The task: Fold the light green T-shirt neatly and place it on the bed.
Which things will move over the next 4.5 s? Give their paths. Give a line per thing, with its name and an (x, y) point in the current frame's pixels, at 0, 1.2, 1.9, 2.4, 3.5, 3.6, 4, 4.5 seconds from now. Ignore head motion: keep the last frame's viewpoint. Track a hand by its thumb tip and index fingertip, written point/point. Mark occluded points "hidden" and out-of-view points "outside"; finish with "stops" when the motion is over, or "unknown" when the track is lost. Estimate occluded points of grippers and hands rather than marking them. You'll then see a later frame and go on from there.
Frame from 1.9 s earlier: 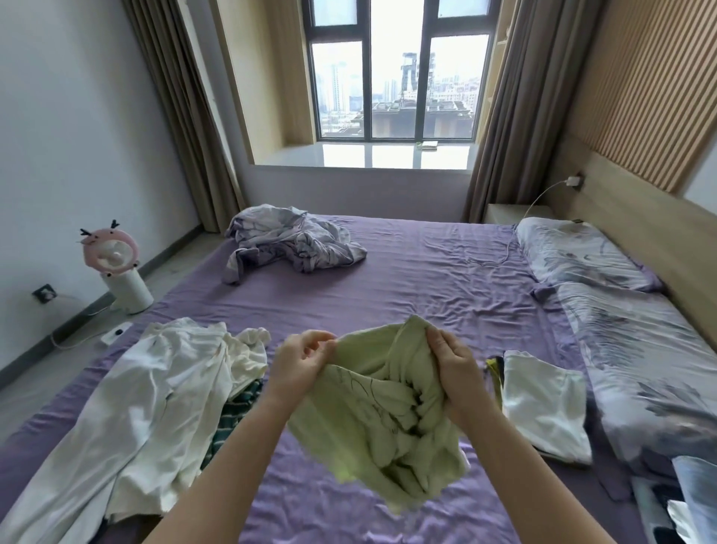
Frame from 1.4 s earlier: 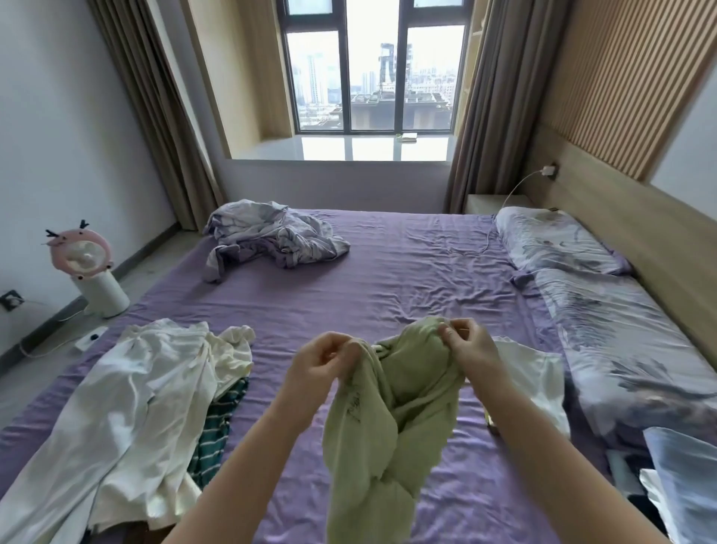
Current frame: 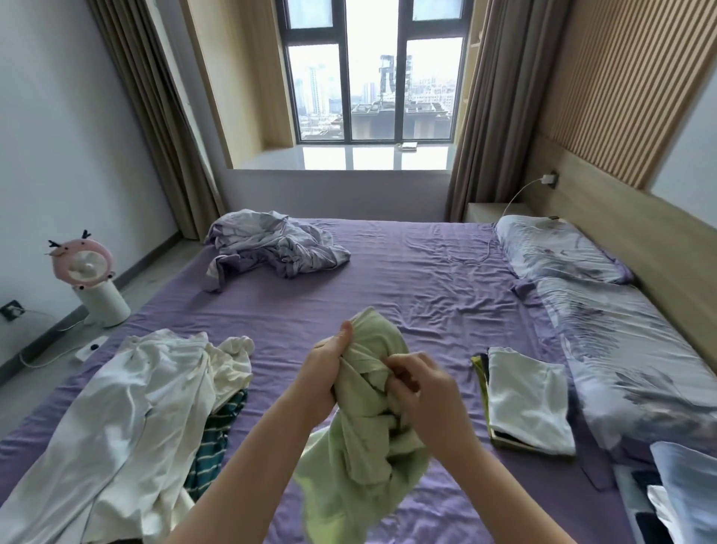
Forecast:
light green T-shirt: (364, 426) (395, 433) (350, 390) (371, 414) (368, 457) (372, 456) (353, 466) (354, 439)
left hand: (353, 323)/(375, 345) (393, 326)/(396, 307) (277, 273)/(273, 278) (391, 342)/(380, 324) (340, 389)/(353, 391) (349, 390)/(361, 395) (348, 372)/(365, 384) (350, 349)/(352, 351)
right hand: (386, 380)/(382, 364) (418, 324)/(402, 308) (436, 339)/(437, 336) (371, 262)/(369, 276) (377, 360)/(376, 378) (375, 357)/(373, 376) (381, 368)/(386, 377) (373, 344)/(378, 354)

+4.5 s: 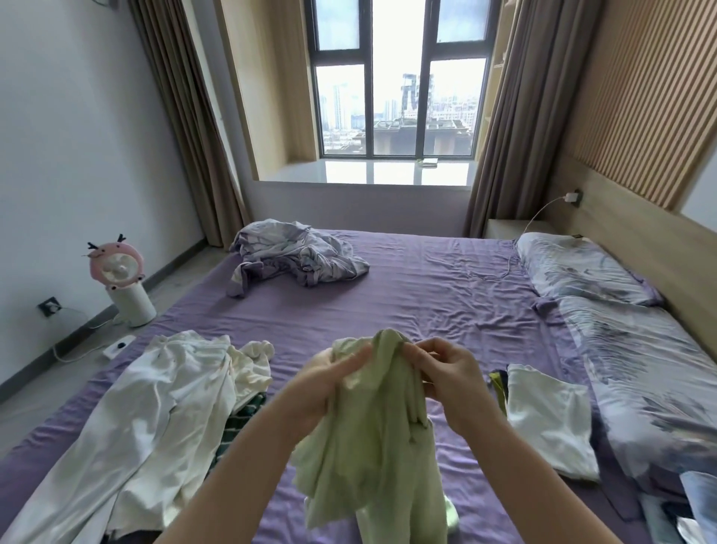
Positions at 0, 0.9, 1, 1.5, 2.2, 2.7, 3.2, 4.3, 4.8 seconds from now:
light green T-shirt: (379, 437) (382, 422) (384, 418) (374, 397) (385, 355) (408, 429) (402, 437) (376, 453) (388, 438)
left hand: (378, 351)/(378, 355) (359, 344)/(365, 344) (341, 356)/(331, 363) (342, 297)/(345, 297) (346, 227)/(343, 220) (395, 359)/(389, 359) (342, 346)/(366, 358) (406, 391)/(372, 378) (375, 357)/(390, 374)
right hand: (399, 348)/(403, 358) (432, 335)/(427, 338) (468, 315)/(458, 319) (405, 301)/(404, 298) (422, 342)/(419, 353) (404, 355)/(415, 323) (446, 359)/(431, 358) (404, 306)/(398, 319) (416, 358)/(415, 366)

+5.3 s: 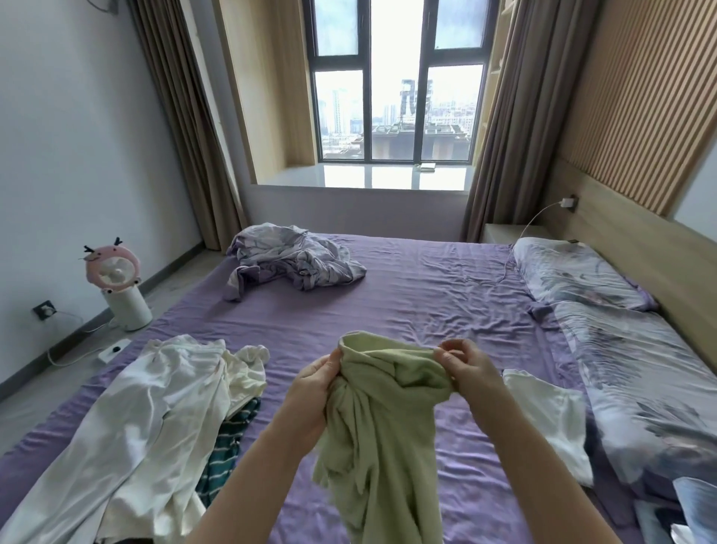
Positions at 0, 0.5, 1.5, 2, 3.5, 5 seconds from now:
light green T-shirt: (383, 432) (387, 417) (378, 404) (369, 420) (354, 421) (400, 457)
left hand: (341, 351)/(364, 357) (366, 363)/(361, 349) (301, 317)/(303, 295) (284, 311)/(282, 283) (287, 296)/(282, 283) (402, 398)/(407, 382)
right hand: (437, 349)/(437, 348) (460, 292)/(450, 304) (433, 314)/(418, 314) (442, 342)/(444, 344) (438, 335)/(449, 354) (437, 353)/(428, 347)

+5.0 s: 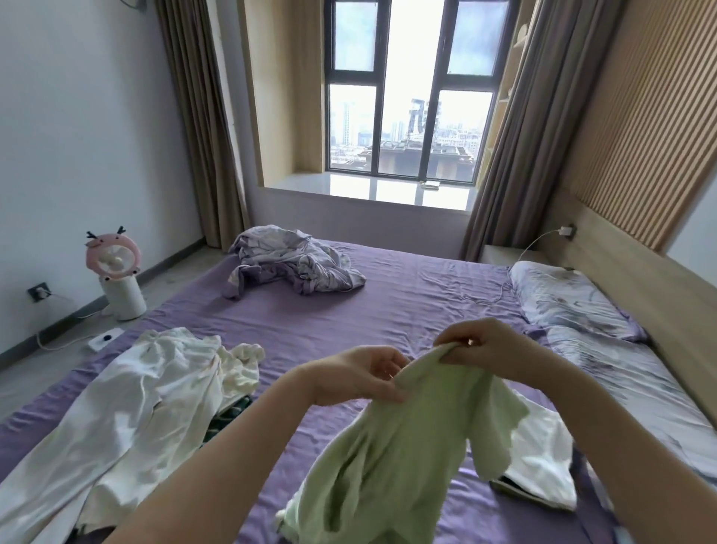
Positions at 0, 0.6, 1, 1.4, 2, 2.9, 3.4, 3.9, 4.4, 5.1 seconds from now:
light green T-shirt: (398, 454) (378, 433) (390, 421) (399, 409) (411, 382) (329, 390) (302, 469) (341, 538) (343, 515) (360, 436)
left hand: (403, 399)/(410, 383) (383, 313)/(388, 320) (393, 336)/(393, 341) (400, 314)/(389, 309) (307, 279)/(300, 291) (229, 212)/(234, 239) (240, 278)/(215, 288) (291, 427)/(290, 435) (302, 403)/(304, 407) (366, 400)/(371, 396)
right hand: (439, 358)/(431, 351) (406, 379)/(401, 361) (397, 313)/(390, 321) (397, 296)/(396, 307) (487, 261)/(489, 268) (486, 281)/(517, 308) (493, 311)/(481, 309) (428, 458)/(426, 464) (420, 433)/(419, 436) (430, 422)/(435, 417)

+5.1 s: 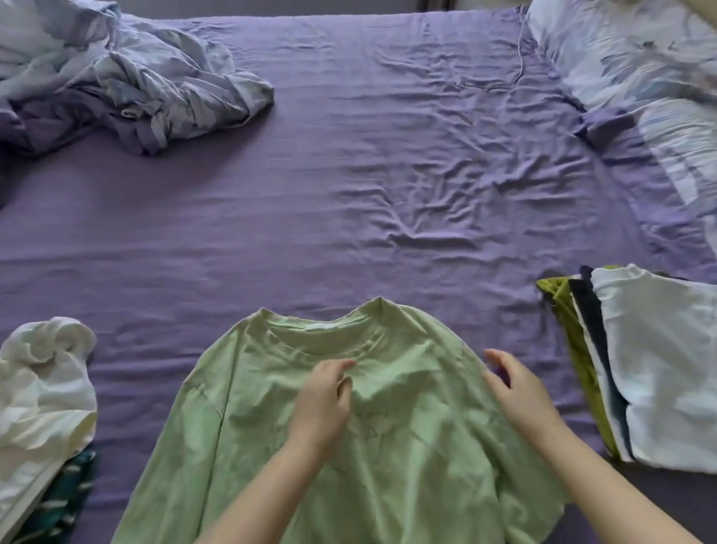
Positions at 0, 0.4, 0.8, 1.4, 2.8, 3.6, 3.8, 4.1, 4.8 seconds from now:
light green T-shirt: (358, 471) (361, 481) (390, 481) (400, 473) (349, 498) outside outside outside outside
left hand: (347, 380)/(354, 361) (454, 353)/(469, 324) (465, 356)/(457, 345) (464, 337)/(458, 339) (449, 454)/(458, 436) (143, 523)/(150, 507) (165, 510)/(150, 497) (148, 504)/(146, 512) (46, 469)/(39, 455)
right hand: (482, 375)/(483, 354) (511, 438)/(516, 435) (543, 426)/(543, 412) (552, 407)/(552, 406) (514, 503)/(502, 466) (228, 454)/(230, 434) (194, 395)/(196, 385) (210, 386)/(202, 384) (195, 349)/(193, 342)

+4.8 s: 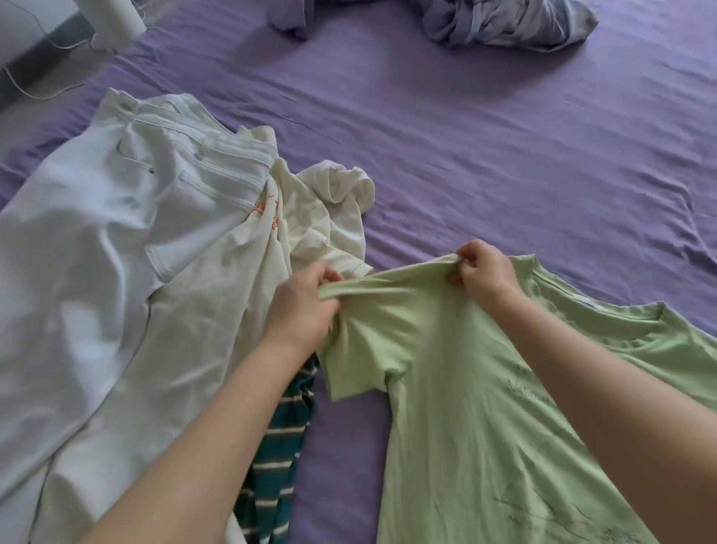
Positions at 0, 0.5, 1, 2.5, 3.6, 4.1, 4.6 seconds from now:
light green T-shirt: (549, 482) (571, 512) outside outside outside outside outside
left hand: (341, 299)/(339, 283) (348, 365)/(334, 369) (330, 406)/(313, 394) outside outside outside outside
right hand: (464, 261)/(456, 252) (410, 429)/(415, 400) (426, 525)/(419, 479) outside outside outside outside

